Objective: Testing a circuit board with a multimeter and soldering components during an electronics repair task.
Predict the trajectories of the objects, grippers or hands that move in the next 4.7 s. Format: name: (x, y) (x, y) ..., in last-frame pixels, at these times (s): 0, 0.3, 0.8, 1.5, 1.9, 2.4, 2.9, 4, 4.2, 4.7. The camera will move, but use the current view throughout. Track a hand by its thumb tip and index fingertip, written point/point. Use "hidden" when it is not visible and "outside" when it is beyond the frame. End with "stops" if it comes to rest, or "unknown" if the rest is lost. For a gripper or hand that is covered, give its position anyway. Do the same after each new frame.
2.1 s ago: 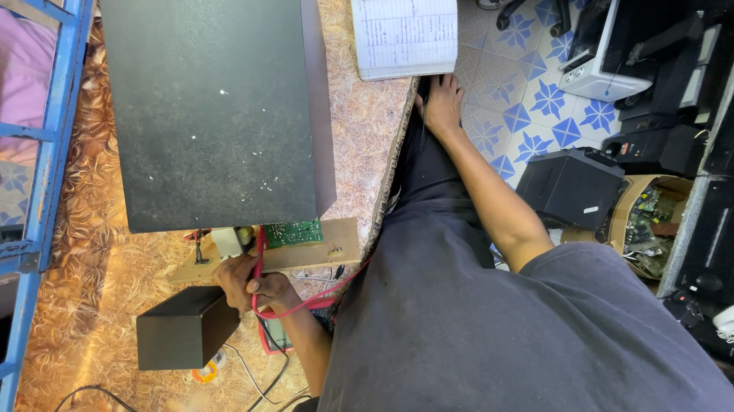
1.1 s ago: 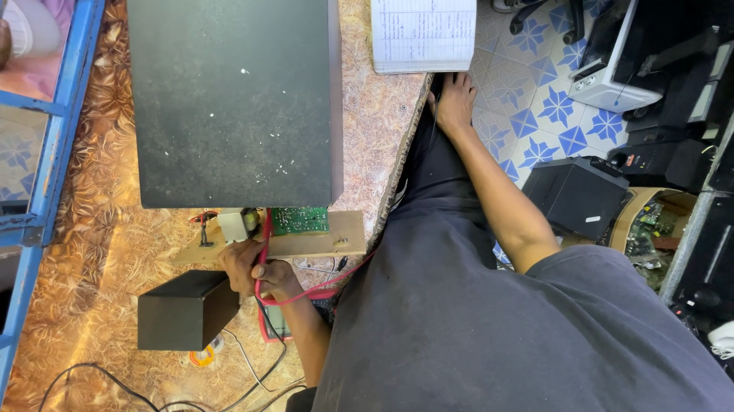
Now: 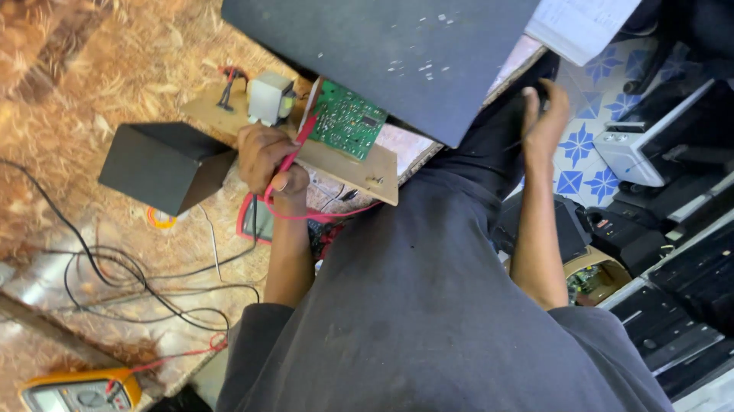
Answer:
red multimeter probe: (297, 145) (286, 152) (272, 162) (267, 166) (265, 165) (267, 158) (271, 151) stops
black multimeter probe: (541, 96) (584, 134) (384, 187) (363, 185) (374, 176) (379, 173) (378, 171) (371, 171) stops
left hand: (282, 192)/(297, 150) (260, 190)/(287, 155) (242, 202)/(277, 160) (227, 209)/(270, 165) (238, 204)/(272, 163) (260, 168)/(281, 156) (285, 150)/(287, 152) (279, 156)/(289, 153) (279, 156)/(288, 153) (281, 162)/(287, 157)
right hand: (532, 88)/(540, 80) (598, 112)/(563, 132) (373, 196)/(379, 177) (348, 180)/(355, 172) (360, 175)/(372, 165) (365, 170)/(375, 159) (357, 163)/(369, 162) (349, 161)/(359, 160) stops

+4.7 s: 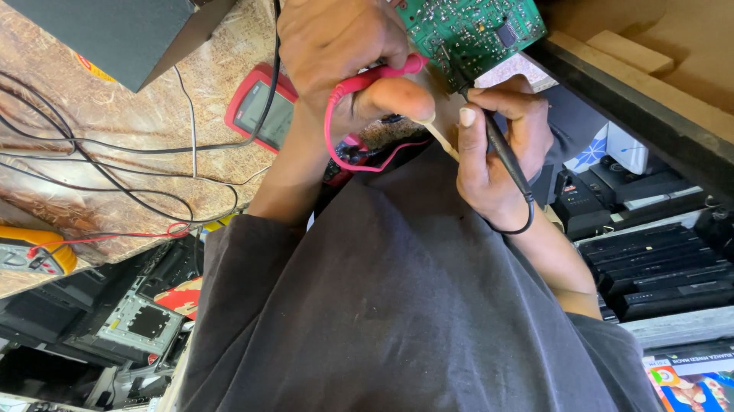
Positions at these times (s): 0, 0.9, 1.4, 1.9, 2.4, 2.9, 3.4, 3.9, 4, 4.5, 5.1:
black multimeter probe: (495, 135) (494, 135) (496, 134) (499, 134) (496, 134) (495, 134) (494, 139) (501, 146) (502, 149) (501, 143) (500, 143)
left hand: (416, 111)/(392, 74) (416, 111)/(394, 75) (418, 114)/(395, 74) (419, 112)/(397, 73) (416, 119)/(396, 76) (409, 118)/(393, 81) (403, 123)/(392, 77) (421, 117)/(396, 79) (420, 114)/(393, 77) stops

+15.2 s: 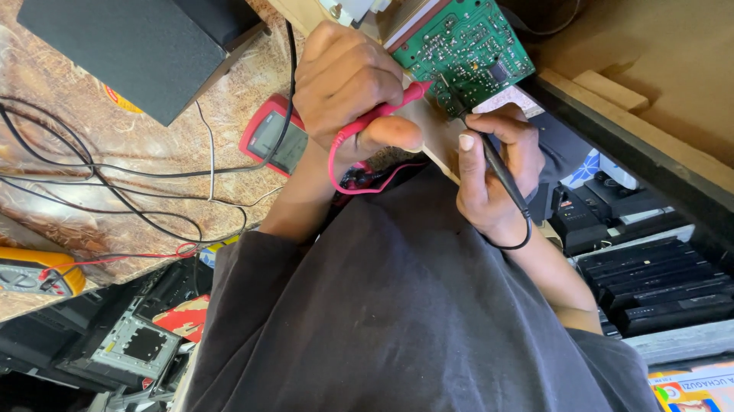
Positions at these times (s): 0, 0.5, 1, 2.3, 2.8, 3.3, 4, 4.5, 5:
black multimeter probe: (491, 156) (495, 152) (497, 154) (508, 135) (503, 127) (495, 124) stops
right hand: (471, 136)/(477, 123) (482, 144)/(484, 123) (482, 145)/(488, 127) (495, 136)/(495, 109) (486, 119)/(486, 97) (476, 118)/(477, 96) (466, 122)/(471, 98) (469, 121)/(473, 97) (474, 122)/(477, 98)

